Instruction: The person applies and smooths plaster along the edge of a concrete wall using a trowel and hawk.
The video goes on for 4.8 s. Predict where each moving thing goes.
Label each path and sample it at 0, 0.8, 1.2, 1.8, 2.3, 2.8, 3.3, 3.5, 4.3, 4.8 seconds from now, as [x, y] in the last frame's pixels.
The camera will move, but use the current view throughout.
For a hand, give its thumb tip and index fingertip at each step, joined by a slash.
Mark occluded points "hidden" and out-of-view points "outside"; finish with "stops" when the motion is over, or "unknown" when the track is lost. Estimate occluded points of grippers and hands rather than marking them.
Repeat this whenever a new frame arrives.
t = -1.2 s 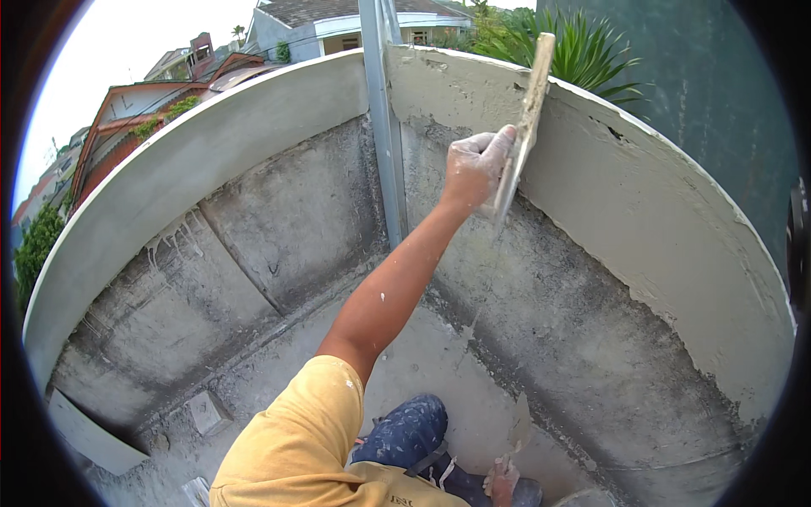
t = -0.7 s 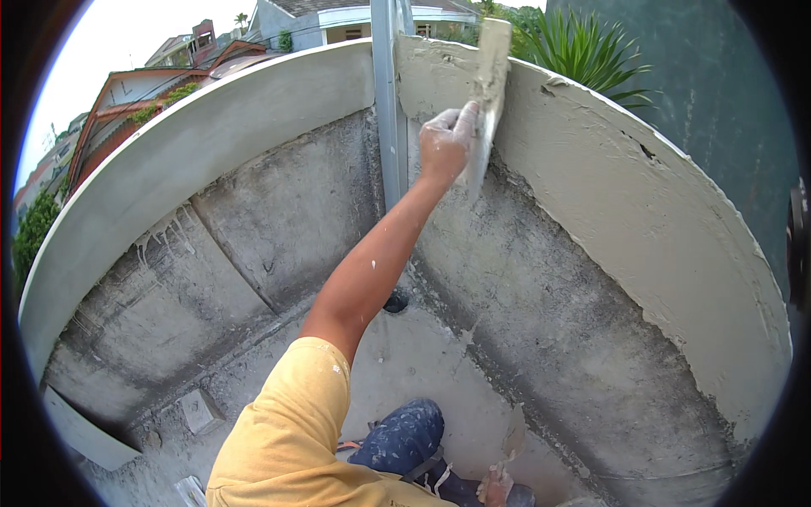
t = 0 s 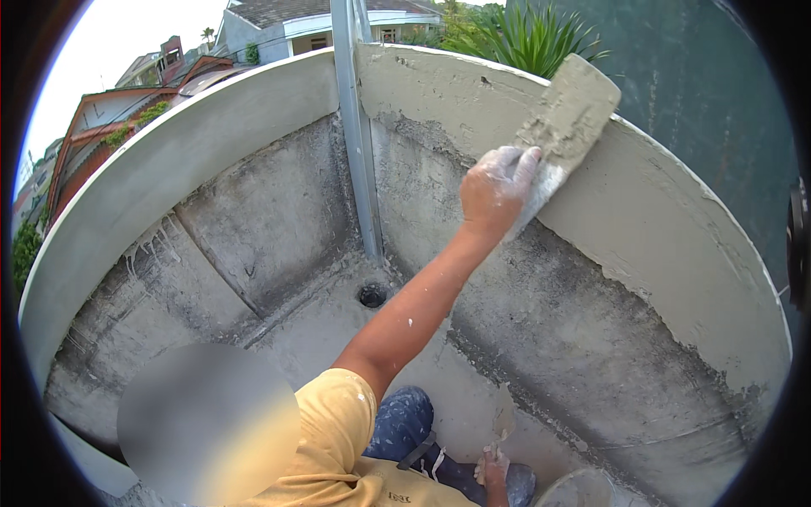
rectangular plastering float: [561, 142] [578, 95] [442, 43] [617, 173] [477, 211] [426, 222] [426, 210] [432, 163] [392, 110] [392, 116]
pointed trowel with wooden handle: [502, 425] [500, 419] [506, 422] [501, 422] [745, 363] [736, 243] [686, 183] [580, 104] [416, 55] [494, 150]
left hand: [535, 155]/[524, 157] [592, 79]/[555, 66] [441, 13]/[433, 31] [599, 186]/[584, 180] [469, 219]/[485, 208] [407, 222]/[429, 219] [407, 203]/[431, 210] [415, 156]/[441, 165] [370, 100]/[398, 104] [377, 108]/[399, 114]
right hand: [485, 448]/[487, 453] [485, 442]/[486, 446] [490, 443]/[489, 449] [487, 443]/[486, 447] [701, 443]/[728, 424] [730, 331]/[752, 306] [696, 285]/[721, 249] [616, 187]/[635, 154] [434, 76]/[444, 86] [522, 194]/[514, 196]

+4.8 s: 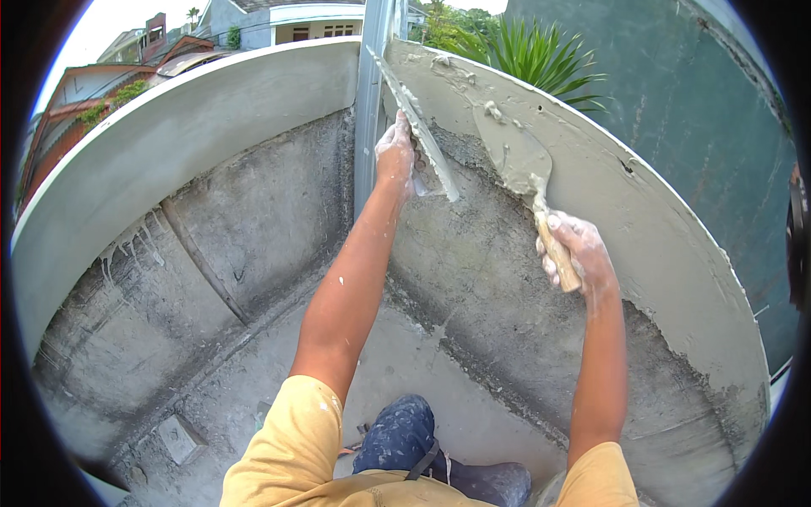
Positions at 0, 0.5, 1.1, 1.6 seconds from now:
rectangular plastering float: [413, 123] [550, 140] [607, 176] [635, 117]
pointed trowel with wooden handle: [526, 175] [516, 407] [501, 440] [508, 439]
left hand: [400, 112]/[419, 122] [530, 153]/[515, 146] [605, 183]/[577, 169] [666, 91]/[643, 73]
right hand: [552, 221]/[538, 221] [515, 440]/[511, 444] [496, 467]/[492, 469] [502, 463]/[496, 464]

